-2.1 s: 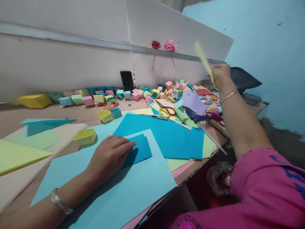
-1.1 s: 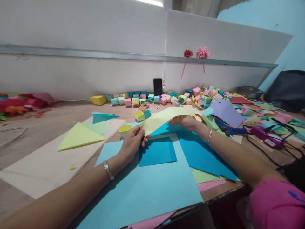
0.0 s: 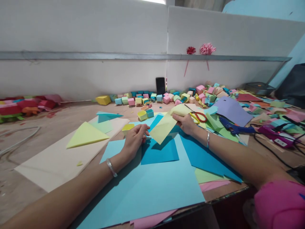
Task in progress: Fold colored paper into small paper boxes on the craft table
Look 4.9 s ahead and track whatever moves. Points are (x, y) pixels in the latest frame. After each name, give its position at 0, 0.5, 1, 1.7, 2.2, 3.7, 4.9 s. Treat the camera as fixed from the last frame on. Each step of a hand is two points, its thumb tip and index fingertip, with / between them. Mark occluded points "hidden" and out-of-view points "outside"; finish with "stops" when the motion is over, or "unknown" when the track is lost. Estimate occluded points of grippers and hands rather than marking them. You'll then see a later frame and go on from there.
pale yellow paper strip: (168, 122) (166, 125) (170, 122) (160, 141) (150, 129) (157, 125) (157, 124)
left hand: (148, 125)/(150, 130) (156, 135)/(153, 140) (151, 130)/(149, 137) (150, 128)/(147, 128) (145, 131)/(145, 130) (145, 127)/(147, 128) (148, 128)/(147, 127)
right hand: (172, 115)/(172, 115) (169, 118)/(173, 121) (173, 114)/(174, 115) (162, 138)/(155, 131) (161, 134)/(167, 136) (170, 119)/(172, 119) unknown

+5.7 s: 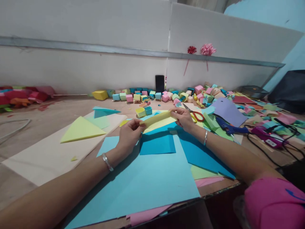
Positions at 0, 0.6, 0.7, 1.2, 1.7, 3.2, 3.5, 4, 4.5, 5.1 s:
pale yellow paper strip: (157, 119) (159, 136) (158, 136) (158, 134) (157, 133) stops
slim metal craft knife: hidden (175, 118) (174, 118) (167, 120) (168, 120) (177, 134) (177, 136) (177, 137) (176, 138) (170, 145)
left hand: (148, 125)/(144, 125) (147, 125)/(147, 122) (147, 126)/(146, 122) (146, 125)/(145, 121) (145, 125)/(144, 120) (163, 154)/(172, 146) (163, 154)/(171, 146) (164, 154)/(171, 146) (163, 154)/(168, 140) (164, 156)/(169, 141)
right hand: (172, 110)/(170, 111) (181, 121)/(178, 119) (181, 119)/(178, 118) (175, 118)/(170, 118) (176, 118)/(171, 118) (181, 131)/(176, 133) (182, 132)/(178, 134) (182, 133)/(177, 135) (181, 136)/(176, 137) (178, 140)/(173, 143)

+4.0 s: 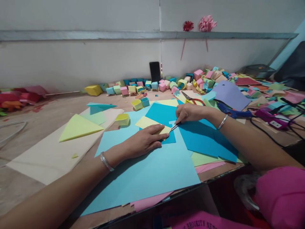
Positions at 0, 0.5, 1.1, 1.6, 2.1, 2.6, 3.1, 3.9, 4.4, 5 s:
pale yellow paper strip: (152, 125) (152, 125) (152, 124) (152, 125) (152, 126) (155, 120) (141, 108) (153, 133) (154, 118) (156, 122)
slim metal craft knife: (175, 127) (175, 128) (168, 136) (169, 99) stops
small folded dark blue paper: (168, 139) (168, 139) (168, 139) (168, 139) (168, 139) (168, 139) (154, 124) hidden hidden hidden
left hand: (162, 145)/(170, 136) (162, 145)/(167, 131) (163, 147)/(167, 132) (162, 145)/(167, 131) (162, 145)/(164, 124) (154, 127)/(154, 118) (137, 114)/(137, 112) (155, 133)/(154, 125) (146, 119)/(144, 121) (149, 124)/(147, 126)
right hand: (180, 123)/(175, 125) (179, 125)/(174, 127) (177, 130)/(171, 133) (180, 107)/(175, 103) unknown

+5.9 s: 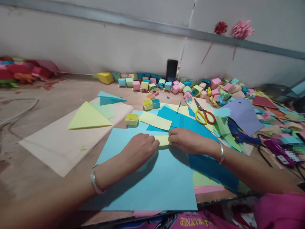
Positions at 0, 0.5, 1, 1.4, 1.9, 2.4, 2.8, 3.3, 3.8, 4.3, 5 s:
left hand: (149, 144)/(150, 150) (151, 143)/(148, 147) (150, 142)/(146, 146) (149, 143)/(149, 142) (148, 142)/(148, 142) (150, 143)/(148, 139) (148, 139)/(147, 138) (146, 135)/(146, 139) (145, 134)/(145, 139) (145, 135)/(145, 142) (145, 141)/(145, 145)

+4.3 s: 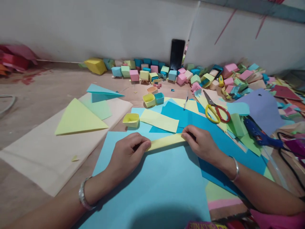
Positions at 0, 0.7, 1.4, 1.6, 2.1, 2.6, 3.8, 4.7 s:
left hand: (149, 141)/(149, 149) (148, 146)/(148, 151) (148, 147)/(147, 150) (148, 147)/(146, 147) (149, 149)/(149, 152) (153, 158)/(154, 158) (144, 164)/(149, 162) (148, 144)/(150, 146)
right hand: (184, 134)/(185, 138) (184, 140)/(186, 145) (181, 138)/(183, 142) (182, 139)/(181, 142) (183, 138)/(184, 145) (181, 139)/(182, 145) (202, 148)/(186, 145) (183, 138)/(180, 141)

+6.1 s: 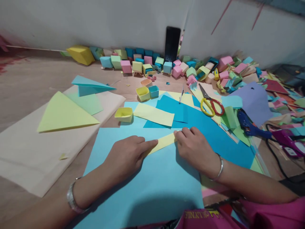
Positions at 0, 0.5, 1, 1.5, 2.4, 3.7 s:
pale yellow paper strip: (161, 143) (161, 143) (160, 139) (143, 144) (158, 148) (159, 151)
left hand: (146, 148)/(157, 143) (142, 152)/(139, 157) (148, 146)/(152, 139) (154, 144)/(154, 145) (158, 156)/(159, 146) (152, 152)/(159, 148)
right hand: (179, 140)/(176, 140) (181, 137)/(181, 140) (174, 137)/(173, 137) (169, 154)/(166, 151) (178, 139)/(173, 139) (167, 153)/(163, 146)

